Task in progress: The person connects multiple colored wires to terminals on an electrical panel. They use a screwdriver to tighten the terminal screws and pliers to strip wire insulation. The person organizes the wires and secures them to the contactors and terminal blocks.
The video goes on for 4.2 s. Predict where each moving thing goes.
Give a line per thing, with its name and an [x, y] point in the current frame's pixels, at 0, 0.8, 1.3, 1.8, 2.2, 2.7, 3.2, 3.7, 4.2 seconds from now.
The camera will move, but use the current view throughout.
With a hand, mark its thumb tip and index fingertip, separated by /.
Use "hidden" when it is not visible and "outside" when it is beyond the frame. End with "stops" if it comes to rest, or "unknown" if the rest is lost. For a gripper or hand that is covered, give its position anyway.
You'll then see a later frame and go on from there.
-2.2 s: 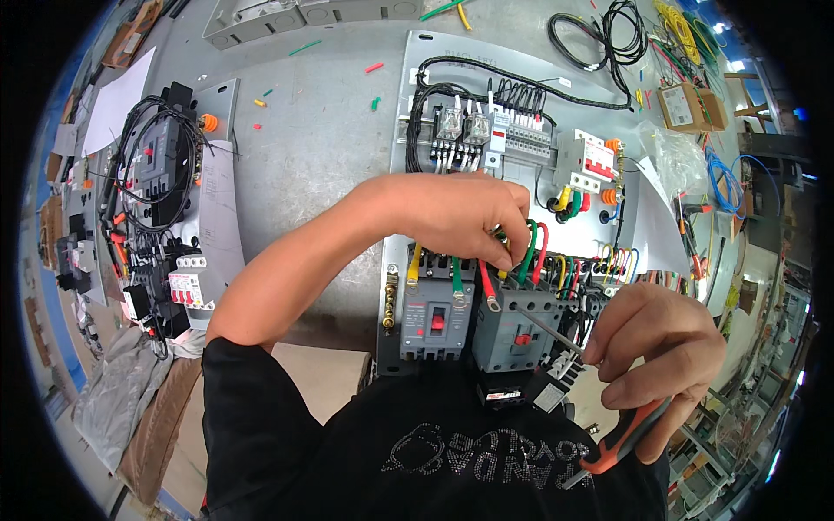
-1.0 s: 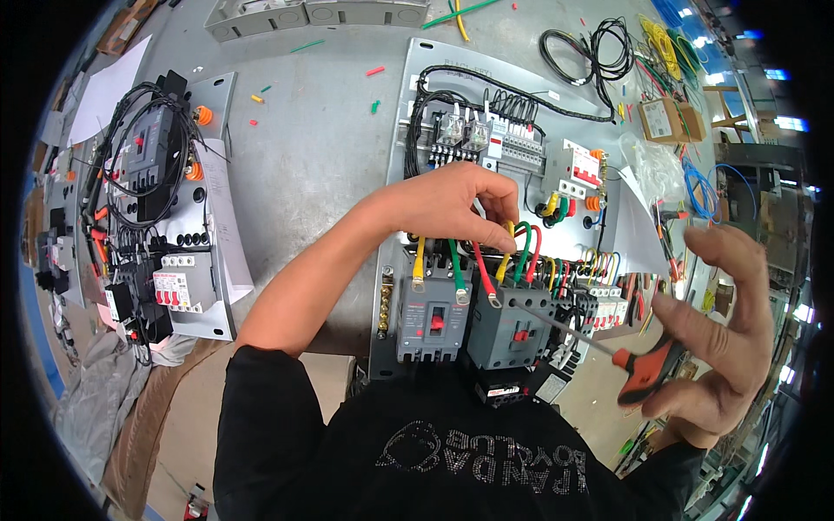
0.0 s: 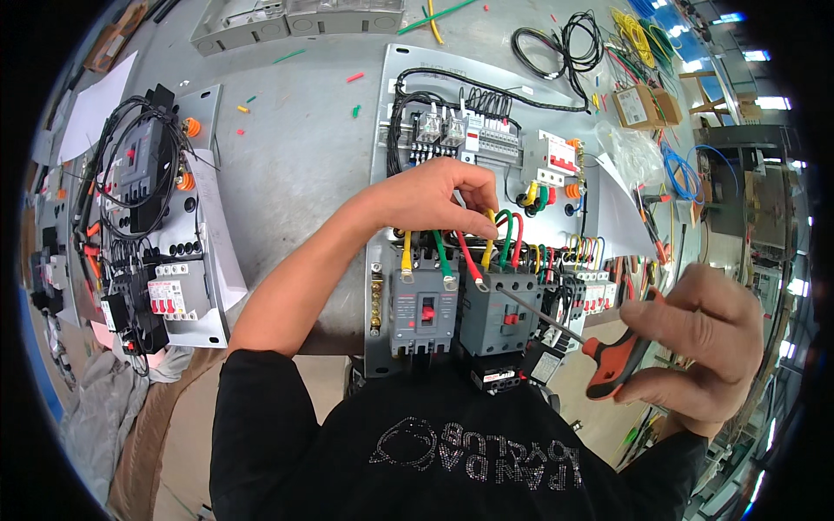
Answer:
orange and black T-handle hex key: [615, 359] [594, 327] [555, 307] [569, 290] [583, 271] [587, 282] [561, 265] [552, 283] [627, 338]
short yellow jumper wire: [489, 247] hidden hidden hidden hidden [503, 223] [496, 230] [490, 236] [485, 241]
left hand: [494, 236]/[485, 220] [518, 311]/[541, 288] [520, 299]/[543, 273] [512, 300]/[529, 280] [504, 290]/[507, 280] [507, 293]/[504, 283] [488, 290]/[502, 279] [487, 285]/[505, 267] [486, 220]/[491, 208]
right hand: [613, 408]/[637, 302] [593, 360]/[606, 288] [566, 441]/[605, 369] [592, 416]/[624, 350] [628, 369]/[652, 307] [628, 370]/[643, 302] [593, 361]/[585, 304] [613, 340]/[633, 294] [618, 398]/[612, 313]

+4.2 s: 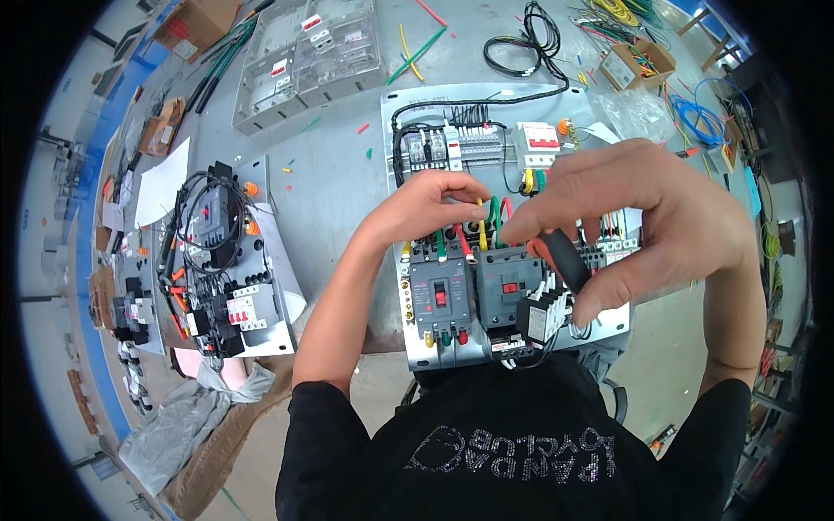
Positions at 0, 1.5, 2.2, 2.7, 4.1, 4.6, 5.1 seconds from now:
orange and black T-handle hex key: [560, 257] [602, 270] [592, 266] [610, 247] [610, 282] [620, 228] [591, 267]
short yellow jumper wire: [482, 229] [484, 231] [486, 229] [489, 231] [493, 214] [491, 206] [491, 207]
left hand: [481, 211]/[487, 202] [487, 218]/[489, 208] [490, 221]/[491, 207] [493, 222]/[494, 206] [498, 246]/[501, 217] [498, 228]/[498, 210] [500, 230]/[506, 207]
right hand: [580, 329]/[530, 234] [596, 336]/[543, 272] [528, 313]/[524, 209] [552, 222]/[527, 197] [544, 317]/[518, 285] [519, 257]/[513, 198] [532, 324]/[490, 290]

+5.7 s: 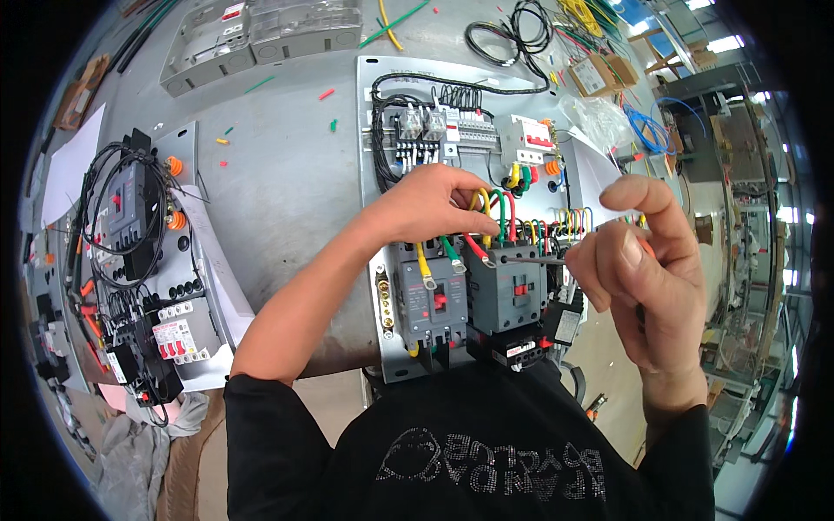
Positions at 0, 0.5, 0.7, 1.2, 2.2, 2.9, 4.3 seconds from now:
orange and black T-handle hex key: [641, 250] [569, 212] [608, 216] [670, 225] [629, 189] stops
short yellow jumper wire: [485, 204] [495, 203] [499, 202] [511, 200] stops
left hand: [487, 233]/[490, 205] [473, 213]/[479, 200] [468, 208]/[471, 196] [535, 299]/[543, 231] [495, 319]/[506, 255] [381, 378]/[360, 372] [347, 348]/[338, 339]
right hand: [616, 243]/[586, 193] [593, 266]/[555, 265] [607, 268]/[559, 269] [710, 262]/[693, 239] [641, 279]/[632, 272] [588, 340]/[592, 327] [625, 240]/[632, 229]

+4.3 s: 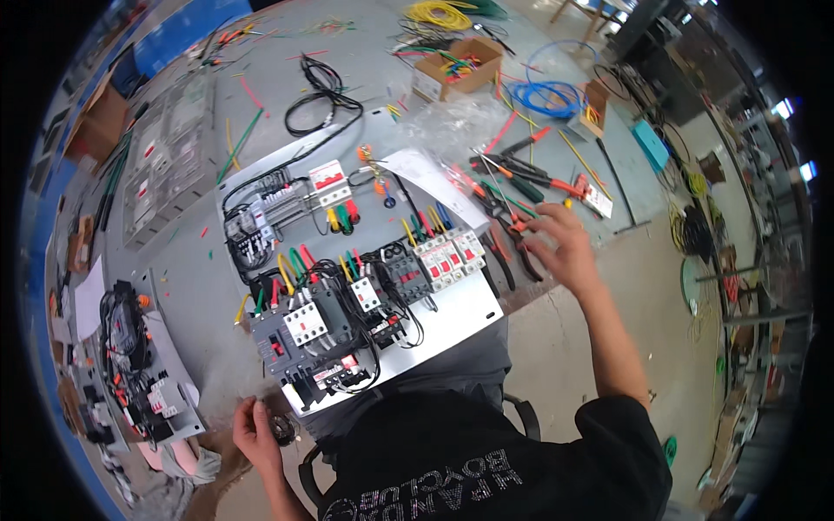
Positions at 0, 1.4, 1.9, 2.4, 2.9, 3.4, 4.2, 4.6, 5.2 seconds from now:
yellow and black T-handle hex key: [568, 203] [594, 208] [615, 226] [504, 253] [182, 296] [186, 284] [170, 285] [213, 278] [217, 281]
left hand: [258, 404]/[257, 398] [258, 356]/[250, 348] [248, 310]/[245, 288] [251, 295]/[265, 291] [244, 299]/[257, 305] [263, 292]/[273, 285] [272, 308]/[281, 293] [269, 298]/[277, 285] [271, 299]/[279, 287]
right hand: [529, 247]/[533, 231] [609, 212]/[602, 199] [638, 217]/[616, 200] [559, 235]/[522, 216] [235, 275]/[237, 265] [250, 271]/[248, 257] [240, 289]/[231, 275] [238, 286]/[231, 272] [233, 291]/[239, 279]

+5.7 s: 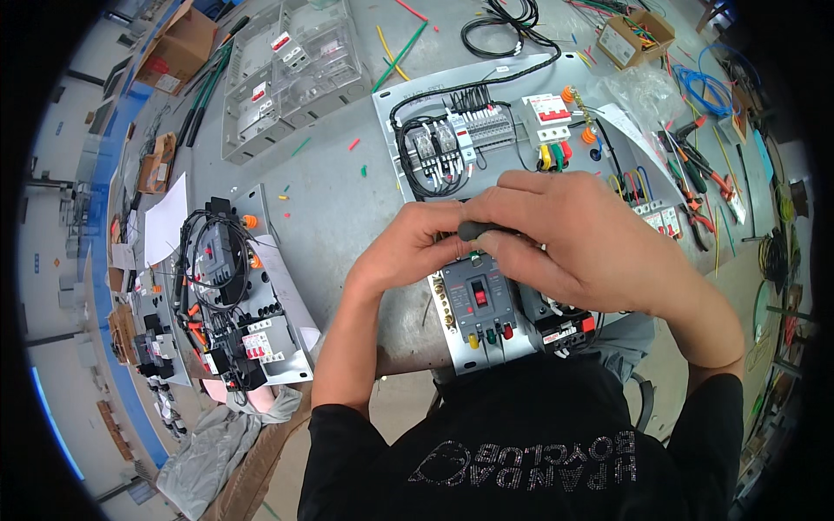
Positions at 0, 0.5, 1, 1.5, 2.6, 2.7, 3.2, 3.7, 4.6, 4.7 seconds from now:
yellow and black T-handle hex key: [480, 232] [480, 225] [481, 219] [481, 212] [489, 210] [484, 185] [479, 206] [457, 184] [471, 194] [470, 192]
left hand: [470, 250]/[485, 229] [471, 249]/[479, 225] [476, 257]/[479, 226] [479, 237]/[484, 220] [476, 244]/[483, 226] [482, 242]/[488, 226] [478, 237]/[476, 226] [483, 231]/[477, 219] [476, 233]/[465, 228] [474, 234]/[465, 223]
right hand: [497, 252]/[489, 231] [451, 246]/[457, 228] [403, 334]/[390, 281] [508, 306]/[547, 262] [496, 289]/[514, 216] [496, 236]/[517, 182] [501, 290]/[514, 225] [493, 253]/[494, 206] [471, 241]/[479, 211] [470, 239]/[474, 211]

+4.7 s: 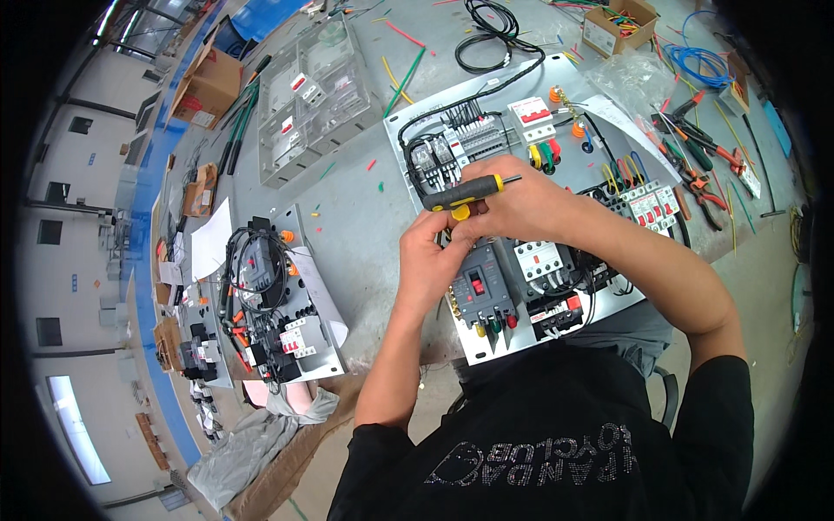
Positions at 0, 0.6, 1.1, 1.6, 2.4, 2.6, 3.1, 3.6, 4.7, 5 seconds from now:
yellow and black T-handle hex key: [463, 194] [454, 187] [438, 233] [450, 226] [408, 205] [418, 218] [429, 193] [419, 202] [403, 209] [406, 226]
left hand: [472, 232]/[464, 222] [464, 237]/[469, 229] [466, 237]/[479, 221] [469, 234]/[474, 225] [449, 231]/[448, 226] [448, 236]/[452, 220] [455, 231]/[454, 216] [455, 235]/[455, 221] [454, 229]/[457, 217] [449, 233]/[451, 216]
right hand: [462, 233]/[465, 210] [468, 230]/[462, 213] [467, 246]/[466, 226] [466, 239]/[468, 221] [446, 233]/[457, 218] [453, 232]/[449, 220] [460, 226]/[457, 216] [449, 236]/[460, 221] [450, 228]/[459, 218] [442, 241]/[457, 220]

